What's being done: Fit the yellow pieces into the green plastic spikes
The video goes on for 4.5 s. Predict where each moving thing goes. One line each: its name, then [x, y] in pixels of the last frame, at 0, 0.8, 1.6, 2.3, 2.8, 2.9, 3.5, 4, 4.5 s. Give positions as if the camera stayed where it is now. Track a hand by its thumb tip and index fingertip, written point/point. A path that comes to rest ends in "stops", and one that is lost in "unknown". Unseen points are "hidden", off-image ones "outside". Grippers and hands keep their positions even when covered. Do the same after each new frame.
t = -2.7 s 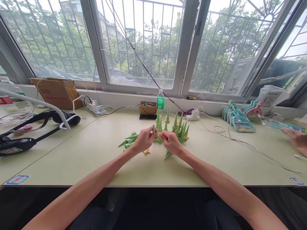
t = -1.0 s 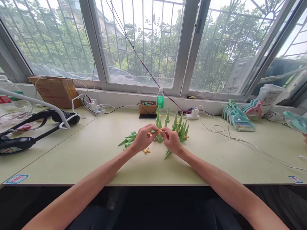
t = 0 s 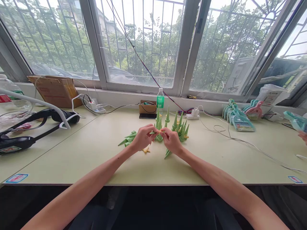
left hand: [159, 133]/[158, 135] [159, 134]/[158, 135] [159, 133]/[158, 135] [159, 134]/[158, 136] [158, 135]/[158, 136] [158, 135]/[158, 137] [159, 136]/[159, 137] [156, 134]/[157, 129] [156, 134]/[157, 129]
right hand: [161, 132]/[159, 134] [161, 132]/[160, 134] [161, 132]/[159, 134] [161, 132]/[161, 137] [161, 133]/[163, 139] [161, 133]/[163, 140] [161, 132]/[166, 140] [159, 133]/[163, 141] [158, 134]/[163, 141]

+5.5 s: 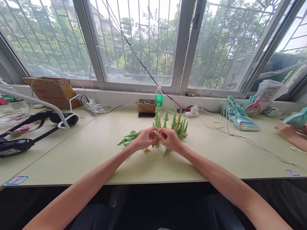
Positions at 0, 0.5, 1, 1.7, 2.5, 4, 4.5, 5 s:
small green plastic spike: [157, 134] [174, 125] [170, 130] [144, 117] [147, 120] hidden hidden hidden
long green plastic spike: hidden hidden hidden hidden hidden hidden [142, 125] [152, 136]
left hand: [161, 140]/[161, 136] [159, 134]/[158, 134] [161, 136]/[160, 135] [149, 122]/[147, 124] [150, 125]/[149, 125] [144, 132]/[142, 132] [151, 117]/[149, 115] [156, 124]/[152, 126]
right hand: [157, 134]/[160, 138] [171, 121]/[175, 129] [164, 126]/[170, 134] [164, 126]/[164, 134] [155, 136]/[163, 143] [154, 137]/[163, 143] [155, 136]/[164, 142] [157, 134]/[157, 136]

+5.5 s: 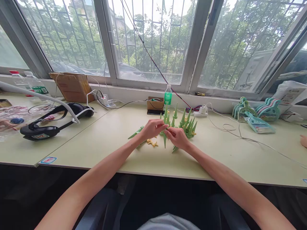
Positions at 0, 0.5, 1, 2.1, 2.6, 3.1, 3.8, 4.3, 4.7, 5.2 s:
long green plastic spike: [165, 139] [163, 144] [163, 147] stops
small yellow plastic piece: hidden hidden hidden hidden hidden hidden hidden [157, 125] [160, 119] hidden
left hand: [167, 126]/[163, 129] [168, 132]/[158, 136] [164, 133]/[158, 137] [154, 130]/[157, 131] [155, 130]/[157, 131] [155, 131]/[157, 132] [155, 130]/[156, 130] [157, 126]/[158, 127] [161, 120]/[160, 121] [169, 136]/[167, 135]
right hand: [165, 131]/[169, 138] [164, 136]/[169, 138] [163, 139]/[168, 141] [163, 134]/[172, 140] [163, 134]/[172, 140] [163, 135]/[171, 141] [163, 135]/[172, 140] [163, 134]/[171, 141] [164, 131]/[170, 138] [169, 126]/[171, 134]

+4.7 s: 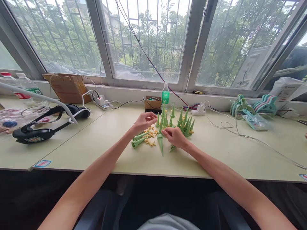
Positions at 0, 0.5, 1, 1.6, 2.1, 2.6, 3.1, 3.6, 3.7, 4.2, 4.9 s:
small yellow plastic piece: [157, 119] hidden hidden [164, 127] [164, 129] [165, 129] hidden hidden hidden [164, 132] [165, 130]
left hand: [158, 120]/[157, 120] [167, 136]/[165, 134] [167, 137]/[165, 135] [166, 126]/[164, 129] [166, 125]/[164, 128] [164, 126]/[164, 130] [161, 134]/[161, 138] [161, 130]/[161, 134] [162, 130]/[162, 134] [163, 132]/[164, 134] [164, 130]/[165, 132]
right hand: [162, 131]/[168, 138] [167, 126]/[169, 133] [167, 126]/[169, 134] [165, 128]/[165, 130] [163, 132]/[164, 130] [165, 131]/[167, 130] [165, 139]/[165, 139] [165, 139]/[164, 139] [165, 136]/[165, 136] [164, 131]/[166, 133] [165, 130]/[166, 133]

